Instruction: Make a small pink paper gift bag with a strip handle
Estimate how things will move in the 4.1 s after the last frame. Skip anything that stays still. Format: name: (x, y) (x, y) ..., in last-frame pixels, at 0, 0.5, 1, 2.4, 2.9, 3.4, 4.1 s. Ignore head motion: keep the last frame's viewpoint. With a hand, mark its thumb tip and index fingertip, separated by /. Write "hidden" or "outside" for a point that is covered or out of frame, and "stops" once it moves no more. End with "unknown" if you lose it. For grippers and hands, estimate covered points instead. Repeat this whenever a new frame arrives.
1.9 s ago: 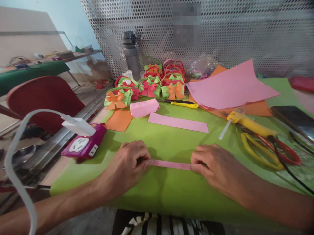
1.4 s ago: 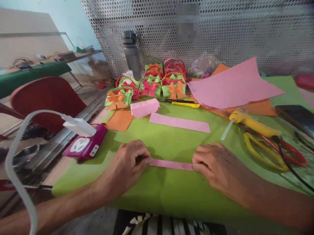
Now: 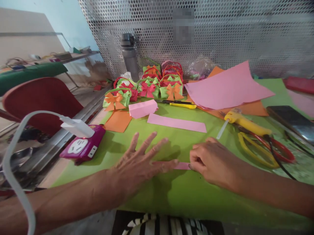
narrow folded pink paper strip: (176, 166) (172, 165) (167, 165) (161, 159) (173, 163) (173, 163) (164, 160)
left hand: (144, 164)/(179, 164) (145, 169)/(174, 166) (111, 177)/(141, 164) (143, 187)/(137, 154) (172, 160)/(165, 167) (178, 166)/(166, 166) (149, 159)/(136, 160)
right hand: (194, 160)/(201, 172) (195, 159)/(200, 172) (194, 159)/(202, 172) (198, 176)/(182, 161) (199, 172)/(181, 162) (196, 172)/(186, 166) (198, 172)/(184, 163)

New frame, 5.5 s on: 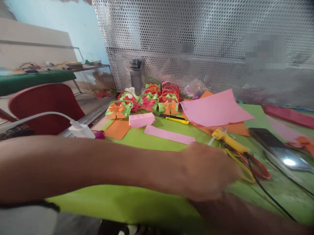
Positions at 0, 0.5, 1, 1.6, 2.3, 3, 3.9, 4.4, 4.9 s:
narrow folded pink paper strip: hidden (159, 170) (159, 170) (163, 169) (159, 167) (175, 145) hidden hidden hidden

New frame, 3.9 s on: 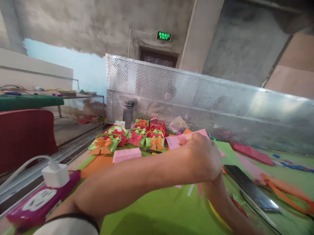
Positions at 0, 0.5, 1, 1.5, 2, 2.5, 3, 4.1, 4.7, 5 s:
narrow folded pink paper strip: hidden hidden hidden (164, 190) (167, 174) (183, 156) (176, 172) (168, 153) (166, 163) (166, 163)
wide pink paper strip: (157, 173) (157, 173) (157, 173) (157, 173) (157, 173) (157, 173) (157, 173) (161, 173) (158, 194) (161, 214)

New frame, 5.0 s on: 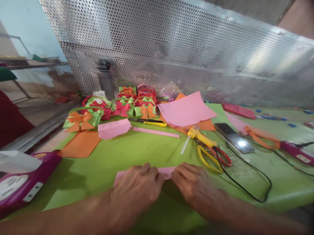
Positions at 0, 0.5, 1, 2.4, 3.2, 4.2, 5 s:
left hand: (150, 184)/(155, 185) (144, 177)/(144, 183) (148, 172)/(147, 180) (144, 169)/(145, 178) (148, 171)/(160, 174) (149, 174)/(160, 181) unknown
right hand: (178, 180)/(176, 186) (174, 178)/(175, 182) (174, 174)/(177, 181) (178, 169)/(183, 179) (179, 170)/(181, 176) (200, 182)/(187, 174) (182, 189)/(165, 179)

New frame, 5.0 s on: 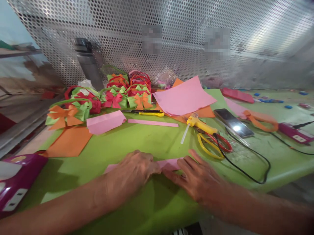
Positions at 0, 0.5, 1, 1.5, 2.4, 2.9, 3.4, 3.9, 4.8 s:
wide pink paper strip: (150, 166) (153, 166) (157, 167) (156, 166) (162, 167) (163, 165) (161, 164) (159, 166) (158, 166)
right hand: (183, 178)/(165, 170) (188, 178)/(173, 168) (189, 168)/(187, 172) (175, 173)/(187, 176) (190, 161)/(192, 167) (180, 167)/(185, 170) (181, 162)/(186, 169) stops

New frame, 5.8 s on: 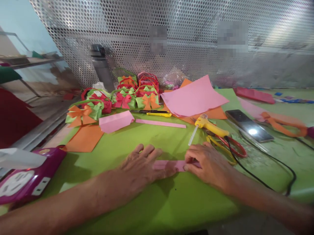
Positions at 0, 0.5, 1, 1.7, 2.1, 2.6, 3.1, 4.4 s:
wide pink paper strip: (166, 166) (166, 168) (163, 167) (167, 165) (164, 165) (162, 166) (160, 166) (178, 169)
left hand: (145, 168)/(174, 170) (138, 171)/(160, 170) (110, 170)/(137, 171) (158, 182)/(167, 172) (173, 228)/(171, 175) (153, 211)/(154, 173) (118, 189)/(125, 172) (190, 159)/(187, 166)
right hand: (187, 164)/(190, 167) (185, 165)/(189, 167) (186, 164)/(189, 167) (184, 165)/(188, 168) (186, 173)/(180, 174) (181, 189)/(179, 178) (184, 186)/(175, 174) (189, 186)/(182, 172)

